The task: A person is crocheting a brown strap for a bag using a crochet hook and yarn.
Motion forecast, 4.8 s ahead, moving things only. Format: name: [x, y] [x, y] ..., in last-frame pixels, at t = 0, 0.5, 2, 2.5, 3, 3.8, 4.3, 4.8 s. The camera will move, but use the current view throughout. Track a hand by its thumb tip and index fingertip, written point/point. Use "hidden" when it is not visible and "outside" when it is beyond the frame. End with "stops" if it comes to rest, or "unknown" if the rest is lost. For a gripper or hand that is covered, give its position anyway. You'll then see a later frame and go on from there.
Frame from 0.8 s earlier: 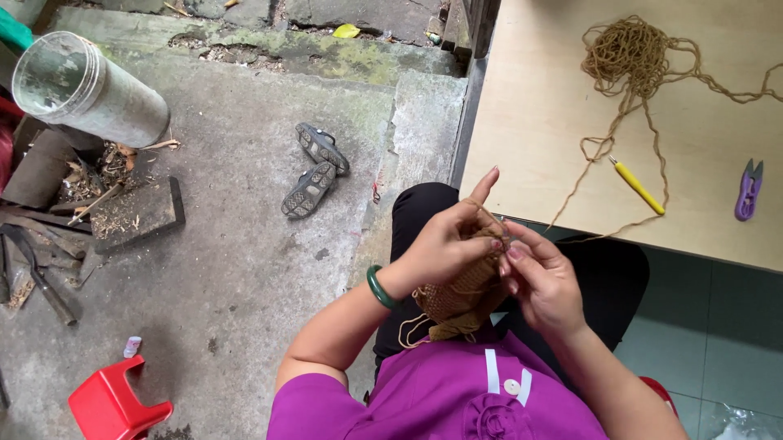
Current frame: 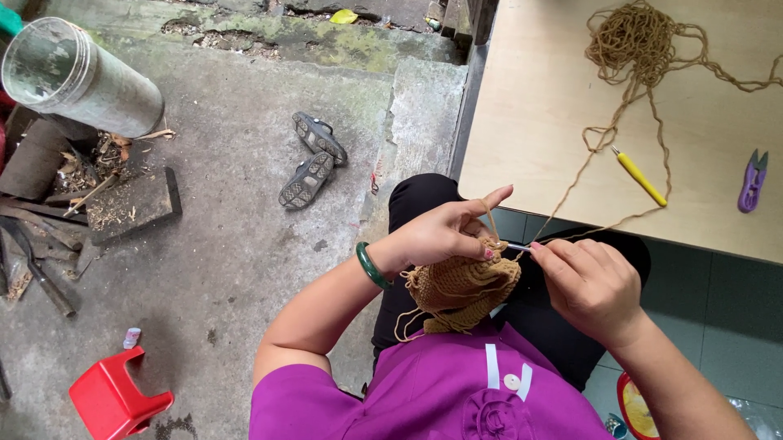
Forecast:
brown crocheted bag with strap: [465, 290] [466, 291] [503, 229] [480, 243] [504, 241] [471, 295] [454, 299] [459, 300]
pink-handled metal crochet hook: [521, 248] [517, 249] [494, 245] [501, 226] [518, 237] [531, 241] [530, 261] [514, 261]
left hand: [489, 255]/[511, 195] [503, 253]/[521, 220] [491, 244]/[501, 192] [485, 233]/[479, 206] [488, 237]/[505, 178] [500, 242]/[507, 179] [489, 259]/[516, 199] [495, 264]/[517, 198]
right hand: [541, 254]/[535, 248] [532, 255]/[513, 240] [516, 250]/[496, 232] [509, 233]/[498, 216] [536, 252]/[512, 230] [533, 247]/[535, 225] [559, 270]/[543, 260] [525, 273]/[508, 251]

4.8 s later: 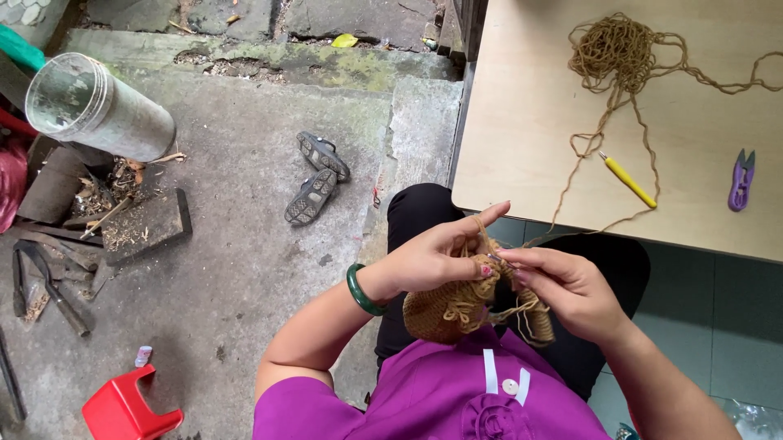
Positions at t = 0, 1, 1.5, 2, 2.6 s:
brown crocheted bag with strap: [455, 303] [506, 272] [482, 282] [488, 276] [504, 259]
pink-handled metal crochet hook: [509, 265] [543, 278] [516, 245] [520, 249] hidden
left hand: [488, 267]/[507, 204] [494, 265]/[517, 214] [497, 256]/[492, 187] [492, 245]/[522, 207] [516, 264]/[506, 237]
right hand: [520, 277]/[502, 255] [547, 277]/[515, 256] [518, 252]/[518, 239] [545, 268]/[521, 246] [531, 256]/[526, 233]

